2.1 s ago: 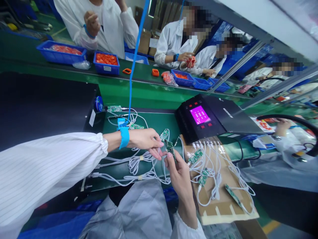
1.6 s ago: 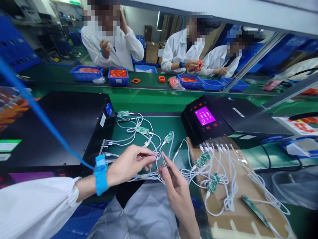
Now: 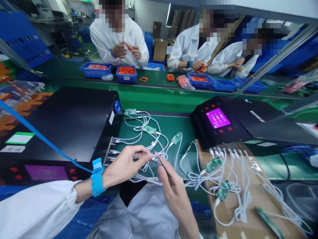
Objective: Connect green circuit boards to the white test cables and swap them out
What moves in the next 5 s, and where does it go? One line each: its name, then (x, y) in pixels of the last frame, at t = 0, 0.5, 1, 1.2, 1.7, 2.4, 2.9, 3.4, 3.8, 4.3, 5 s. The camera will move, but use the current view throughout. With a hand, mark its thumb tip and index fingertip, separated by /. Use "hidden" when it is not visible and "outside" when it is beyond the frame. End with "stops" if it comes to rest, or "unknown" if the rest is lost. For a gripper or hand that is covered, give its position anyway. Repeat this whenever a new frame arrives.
green circuit board: (160, 161) (151, 161) (125, 146) (127, 145) (131, 144) (135, 142) stops
green circuit board: (176, 138) (176, 138) (176, 138) (176, 138) (176, 138) (176, 138) (176, 138) (176, 138) (176, 138) (183, 136) (215, 155)
white test cable: (150, 158) (141, 160) hidden hidden hidden (133, 153) (133, 153) hidden hidden hidden hidden
white test cable: (177, 154) (177, 154) (177, 154) (177, 154) (177, 154) (177, 154) (177, 154) (177, 154) (177, 154) (177, 154) (243, 169)
left hand: (155, 156)/(154, 159) (146, 156)/(145, 162) (102, 145)/(112, 135) (75, 106)/(83, 107) (72, 106)/(76, 108) (72, 107)/(74, 109) (73, 108)/(75, 109) (74, 112)/(75, 111) (106, 110)/(104, 107) (198, 129)/(189, 130) (246, 150)/(227, 158)
right hand: (159, 168)/(156, 152) (150, 168)/(145, 153) (131, 149)/(129, 150) (131, 144)/(131, 145) (97, 154)/(98, 136) (68, 188)/(55, 180) unknown

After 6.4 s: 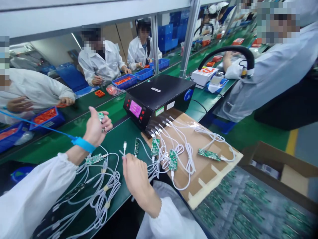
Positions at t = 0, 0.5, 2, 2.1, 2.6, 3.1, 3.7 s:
green circuit board: (101, 117) (113, 129) hidden hidden hidden hidden hidden
green circuit board: (155, 147) (155, 144) (153, 128) (149, 126) (138, 126) (137, 131) (165, 144)
green circuit board: (173, 159) (173, 159) (173, 159) (173, 159) (173, 159) (181, 158) (187, 163)
white test cable: (124, 151) (119, 162) stops
white test cable: (153, 161) (153, 161) (162, 152) (161, 158) (152, 160) (159, 165) hidden
left hand: (89, 106)/(105, 111) (108, 117)/(119, 125) (154, 121)/(157, 129) (147, 117)/(152, 124) (125, 113)/(137, 116) (133, 116)/(144, 121) (170, 131)/(171, 140)
right hand: (124, 158)/(124, 162) (155, 147)/(156, 144) (170, 147)/(163, 154) (166, 155)/(160, 160) (154, 164)/(151, 168) (179, 164)/(181, 156) (202, 163)/(200, 156)

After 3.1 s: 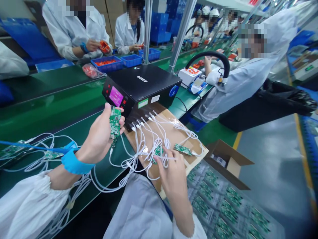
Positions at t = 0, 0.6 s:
green circuit board: (115, 122) (146, 139)
green circuit board: (158, 151) (165, 157)
left hand: (110, 103)/(123, 112) (151, 125)/(151, 134)
right hand: (156, 158)/(159, 150) (177, 158)/(176, 151)

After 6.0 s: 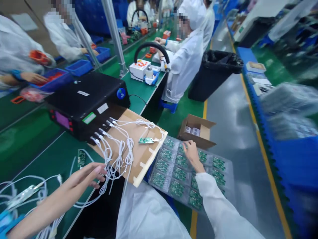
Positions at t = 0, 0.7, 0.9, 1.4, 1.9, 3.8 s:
green circuit board: (81, 159) (79, 161) (79, 161) (71, 156) (43, 163) hidden
left hand: (100, 166)/(104, 166) (84, 166)/(84, 162) (81, 163)/(83, 160) (66, 162)/(80, 154) (19, 162)/(60, 155) unknown
right hand: (184, 144)/(182, 144) (104, 179)/(106, 174) (87, 168)/(85, 165) (75, 160)/(80, 162) (74, 174)/(80, 177) (132, 128)/(136, 128)

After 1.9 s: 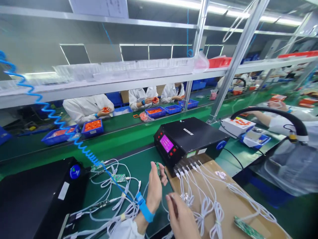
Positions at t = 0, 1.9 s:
right hand: (167, 198)/(166, 203) (242, 196)/(242, 199)

